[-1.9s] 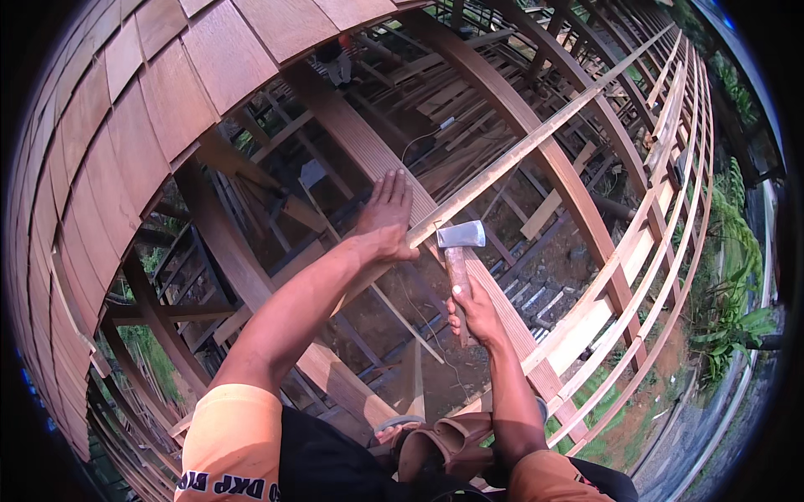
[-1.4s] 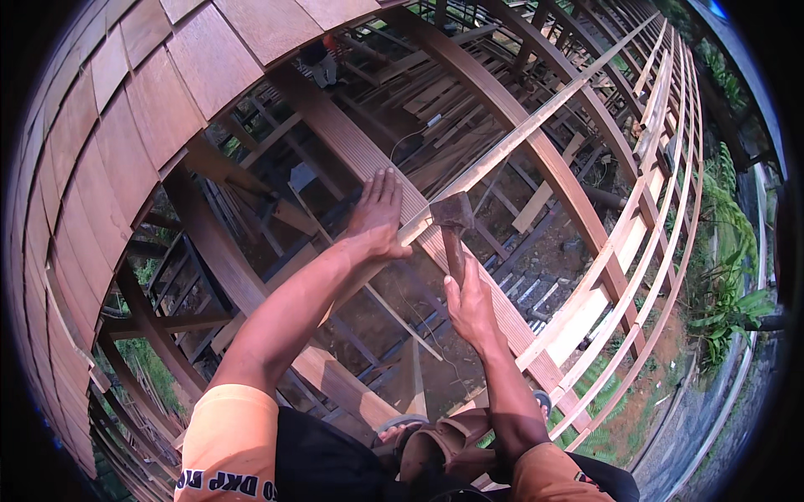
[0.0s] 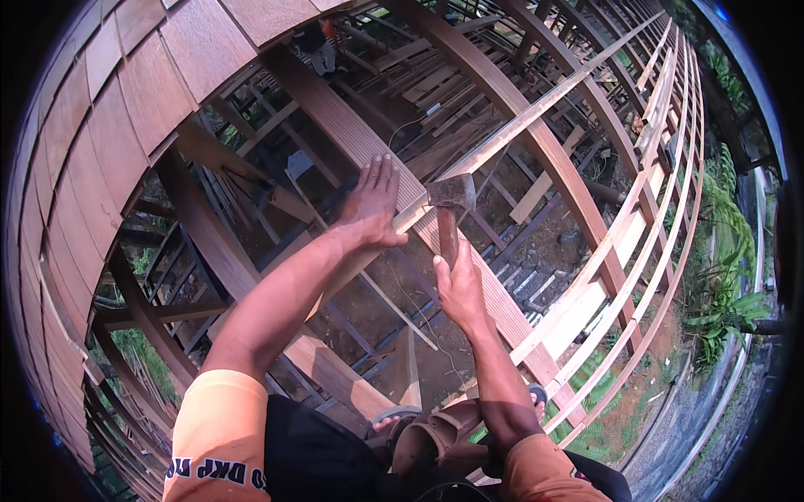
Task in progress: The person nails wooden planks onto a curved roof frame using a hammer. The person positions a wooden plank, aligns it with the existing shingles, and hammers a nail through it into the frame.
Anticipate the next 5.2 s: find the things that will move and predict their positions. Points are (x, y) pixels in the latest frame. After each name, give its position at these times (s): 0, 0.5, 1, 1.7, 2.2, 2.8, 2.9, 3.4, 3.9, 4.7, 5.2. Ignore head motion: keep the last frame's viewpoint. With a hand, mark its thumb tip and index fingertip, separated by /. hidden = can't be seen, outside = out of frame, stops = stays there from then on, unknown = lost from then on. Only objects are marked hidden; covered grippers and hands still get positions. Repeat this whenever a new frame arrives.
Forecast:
hatchet with wooden handle: (448, 216) (461, 216) (472, 221) (521, 153) (459, 174) (530, 215) (511, 233) (449, 211) (445, 211) (460, 216) (443, 221)
right hand: (443, 258)/(456, 244) (447, 257)/(461, 242) (450, 260)/(467, 239) (495, 206)/(511, 183) (480, 211)/(488, 189) (481, 238)/(495, 220) (465, 252)/(478, 234) (460, 250)/(474, 228) (456, 248)/(466, 232) (466, 248)/(485, 229) (441, 254)/(452, 244)

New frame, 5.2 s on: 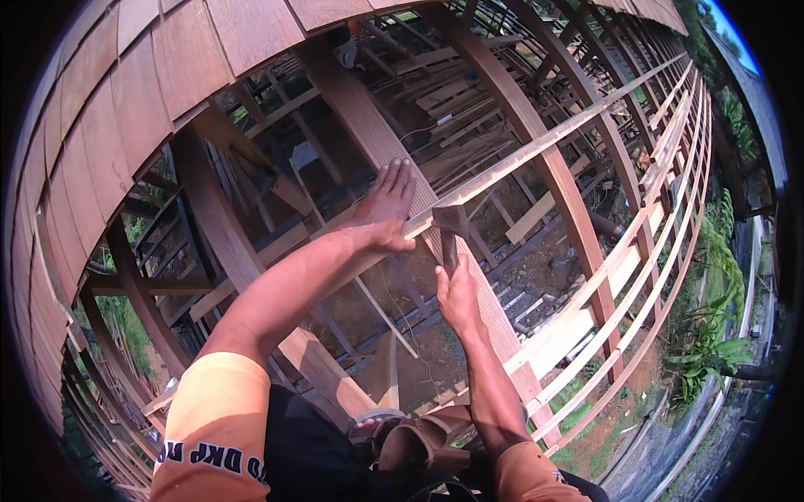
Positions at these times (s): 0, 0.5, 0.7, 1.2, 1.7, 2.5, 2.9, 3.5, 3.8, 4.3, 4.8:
hatchet with wooden handle: (448, 235) (446, 228) (544, 241) (527, 222) (491, 220) (450, 239) (437, 248) (518, 384) (528, 320) (493, 277) (529, 269)
left hand: (409, 244)/(411, 177) (407, 240)/(408, 175) (401, 241)/(402, 175) (377, 291)/(357, 220) (366, 282)/(357, 221) (367, 281)/(361, 222) (372, 274)/(356, 221) (367, 273)/(354, 229) (375, 269)/(358, 224) (371, 272)/(353, 234) (496, 455)/(481, 442)
right hand: (443, 267)/(455, 258) (434, 264)/(447, 256) (487, 277)/(503, 261) (478, 268)/(482, 254) (446, 272)/(451, 258) (449, 281)/(451, 279) (433, 302)/(446, 303) (555, 397)/(558, 392) (564, 336)/(567, 328) (531, 272)/(533, 265) (545, 296)/(544, 287)

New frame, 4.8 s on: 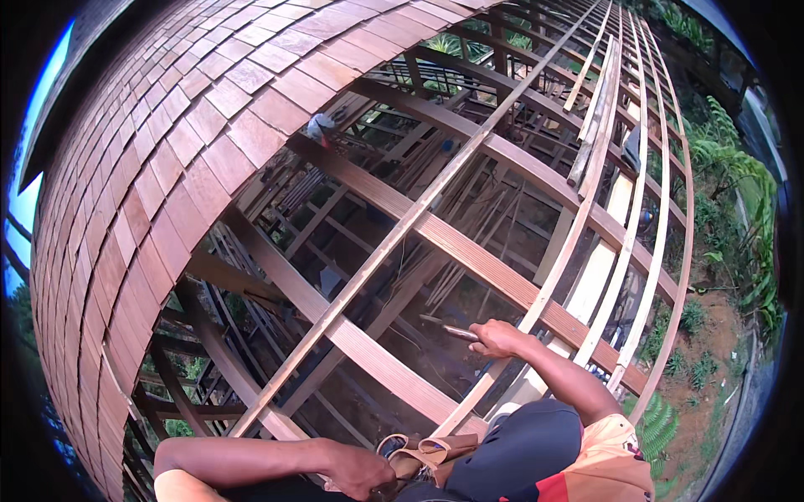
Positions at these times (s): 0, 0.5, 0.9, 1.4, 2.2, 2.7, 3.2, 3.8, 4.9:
hatchet with wooden handle: (452, 330) (505, 262) (486, 269) (487, 273) (551, 286) (473, 244) (431, 215) (449, 220) (450, 226)
left hand: (378, 497)/(380, 487) (423, 489)/(423, 481) (450, 480)/(451, 472) (442, 468)/(450, 455) (405, 206)/(405, 208) (420, 215)/(419, 214) (425, 220)/(421, 215) (419, 228)/(408, 213) (418, 246)/(392, 200)
right hand: (477, 350)/(481, 340) (501, 292)/(506, 276) (489, 300)/(497, 284) (488, 302)/(495, 286) (568, 310)/(575, 305) (476, 279)/(479, 264) (434, 244)/(440, 223) (442, 253)/(447, 242) (440, 255)/(447, 255)

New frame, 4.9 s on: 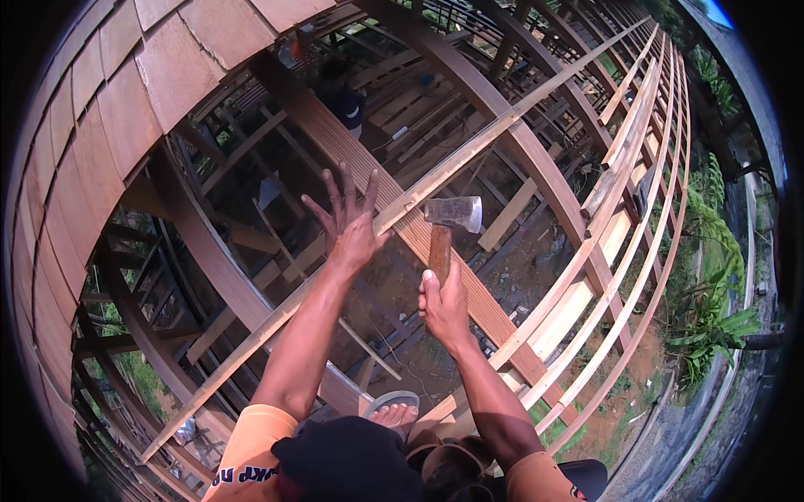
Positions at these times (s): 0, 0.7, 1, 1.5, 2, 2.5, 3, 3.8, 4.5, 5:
hatchet with wooden handle: (445, 235) (449, 232) (472, 239) (433, 219) (446, 212) (481, 207) (530, 204) (432, 226) (652, 343) (729, 365)
left hand: (391, 236)/(373, 170) (387, 230)/(369, 162) (389, 231)/(373, 162) (389, 232)/(373, 162) (389, 228)/(373, 160) (391, 230)/(372, 164) (385, 232)/(371, 165) (392, 228)/(377, 160) (355, 281)/(318, 223) (353, 284)/(323, 225)
right hand: (424, 272)/(430, 269) (436, 269)/(446, 256) (439, 272)/(449, 259) (434, 259)/(444, 243) (441, 254)/(455, 235) (454, 253)/(470, 236) (466, 254)/(486, 228) (425, 267)/(434, 252) (547, 290)/(573, 258) (673, 291)/(662, 238)

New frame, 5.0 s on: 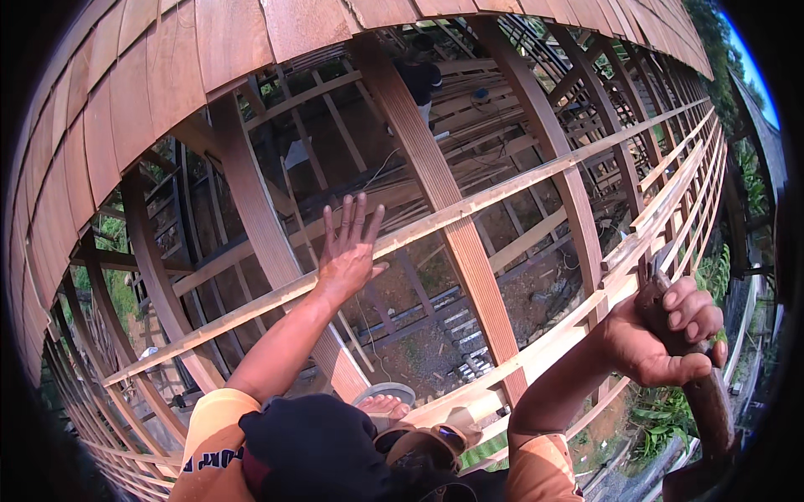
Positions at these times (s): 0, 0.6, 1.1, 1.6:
hatchet with wooden handle: (706, 408) (686, 416) (760, 357) (459, 290)
right hand: (678, 344)/(679, 304) (649, 333)/(644, 297) (725, 326)/(711, 283) (435, 330)/(440, 339)

